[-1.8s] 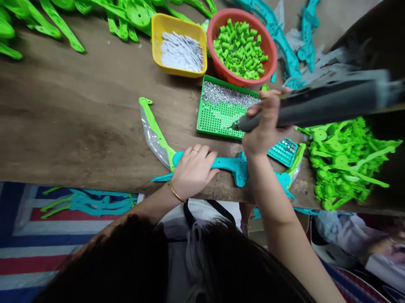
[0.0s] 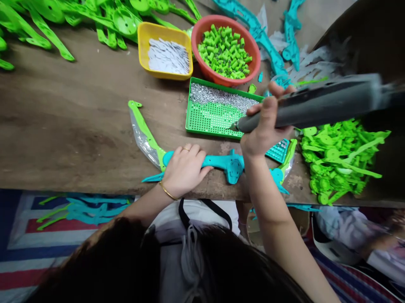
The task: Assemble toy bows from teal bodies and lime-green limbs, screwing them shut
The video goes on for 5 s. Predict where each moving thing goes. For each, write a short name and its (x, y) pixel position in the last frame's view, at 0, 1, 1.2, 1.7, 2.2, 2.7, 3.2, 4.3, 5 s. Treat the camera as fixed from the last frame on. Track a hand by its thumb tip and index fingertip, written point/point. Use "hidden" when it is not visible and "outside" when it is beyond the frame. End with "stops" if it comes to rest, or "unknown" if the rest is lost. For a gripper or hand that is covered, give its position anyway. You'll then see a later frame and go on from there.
teal toy bow with lime-green limbs: (232, 166) (232, 163) (233, 163) (232, 165) (232, 165) (216, 179) (201, 189) (205, 163) (206, 161)
grey electric screwdriver: (313, 104) (319, 107) (293, 108) (354, 116) (317, 198) (402, 173) outside (290, 104) (285, 108)
left hand: (210, 167)/(205, 157) (229, 182)/(228, 152) (230, 182)/(229, 152) (229, 183)/(229, 151) (232, 180)/(229, 151) (216, 198)/(219, 166) (195, 205)/(206, 172) (222, 167)/(211, 153) (224, 167)/(212, 153)
right hand: (268, 103)/(278, 87) (277, 104)/(287, 90) (255, 102)/(257, 92) (296, 112)/(308, 100) (257, 179)/(275, 168) (382, 171)/(375, 151) (382, 165)/(383, 155) (264, 98)/(257, 99) (263, 98)/(258, 97)

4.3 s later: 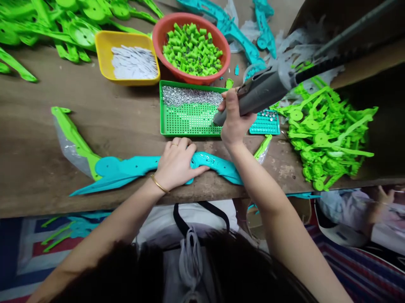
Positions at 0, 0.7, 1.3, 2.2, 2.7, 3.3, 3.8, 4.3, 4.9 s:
grey electric screwdriver: (258, 94) (253, 99) (260, 152) (255, 91) (279, 153) (270, 159) (266, 99) (256, 102) (317, 157)
right hand: (230, 91)/(226, 93) (226, 92)/(226, 91) (218, 159)/(228, 142) (217, 94)/(220, 89) (239, 159)/(247, 139) (221, 165)/(230, 144) (227, 99)/(229, 92) (222, 101)/(225, 104) (271, 156)/(278, 138)

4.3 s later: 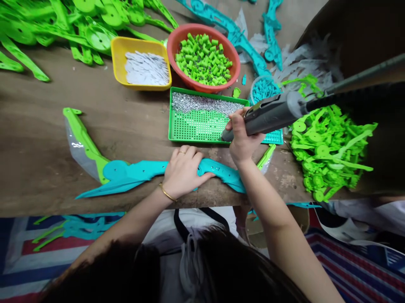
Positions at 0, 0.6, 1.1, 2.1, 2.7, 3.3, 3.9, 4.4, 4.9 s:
teal toy bow with lime-green limbs: (195, 170) (197, 171) (199, 170) (192, 165) (197, 169) (191, 168) (193, 169) (200, 176) (203, 181)
grey electric screwdriver: (267, 117) (329, 179) (296, 179) (334, 148) (316, 184) (292, 106) (337, 128) (329, 224) (338, 198)
left hand: (213, 174)/(201, 162) (214, 174)/(203, 160) (214, 174)/(202, 160) (215, 177)/(210, 156) (234, 190)/(234, 168) (231, 189)/(232, 168) (231, 187)/(232, 167) (233, 187)/(232, 166) (232, 195)/(229, 176)
right hand: (235, 114)/(235, 116) (283, 173)/(289, 155) (247, 176)/(256, 159) (312, 146)/(309, 129) (264, 184)/(274, 163) (263, 100)/(256, 99) (306, 123)/(301, 116) (274, 221)/(282, 197) (299, 198)/(306, 178)

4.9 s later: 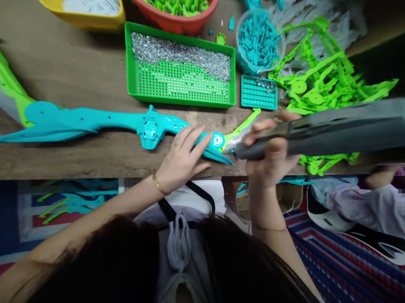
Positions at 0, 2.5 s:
teal toy bow with lime-green limbs: (151, 128) (132, 102)
grey electric screwdriver: (326, 133) (291, 111)
left hand: (210, 161)/(208, 141) (234, 154)/(233, 175)
right hand: (273, 143)/(287, 117) (237, 109)/(248, 86)

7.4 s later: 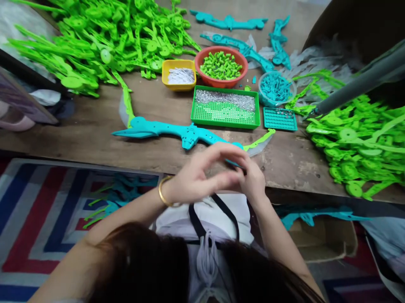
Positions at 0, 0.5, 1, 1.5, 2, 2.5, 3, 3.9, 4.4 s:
teal toy bow with lime-green limbs: (190, 136) (203, 144) (199, 138) (214, 129) (242, 149) (254, 151) (271, 153) (225, 136) (224, 141)
left hand: (235, 176)/(245, 157) (251, 162)/(267, 148) (269, 163)/(267, 144) (201, 128)/(199, 93) (148, 118)/(162, 116) (167, 138)/(173, 124) (185, 155)/(184, 146) (151, 140)/(143, 136) (134, 135)/(130, 123)
right hand: (238, 168)/(241, 151) (301, 171)/(304, 156) (271, 162)/(269, 156) (280, 156)/(279, 153) (272, 153)/(268, 148) (219, 159)/(223, 131) (202, 155)/(195, 146) (275, 147)/(303, 134) (300, 152)/(307, 146)

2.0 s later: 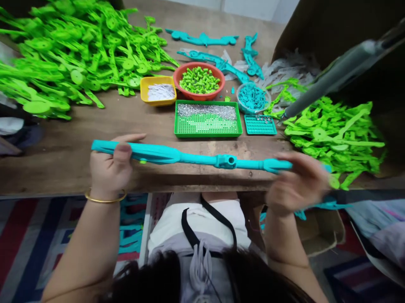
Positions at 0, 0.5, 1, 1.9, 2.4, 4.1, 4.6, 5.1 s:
teal toy bow with lime-green limbs: (225, 162) (238, 161) (253, 163) (209, 148) (208, 154) (227, 167) (222, 167) (225, 169)
left hand: (124, 143)/(141, 137) (145, 162)/(153, 145) (170, 173)/(169, 164) (133, 160)/(123, 156) (111, 160)/(106, 146) unknown
right hand: (254, 162)/(251, 156) (202, 176)/(204, 148) (185, 175)/(177, 166) (258, 153)/(281, 138) (280, 156)/(285, 149) (296, 165)/(299, 154) (281, 170)/(275, 158) (276, 170)/(273, 156)

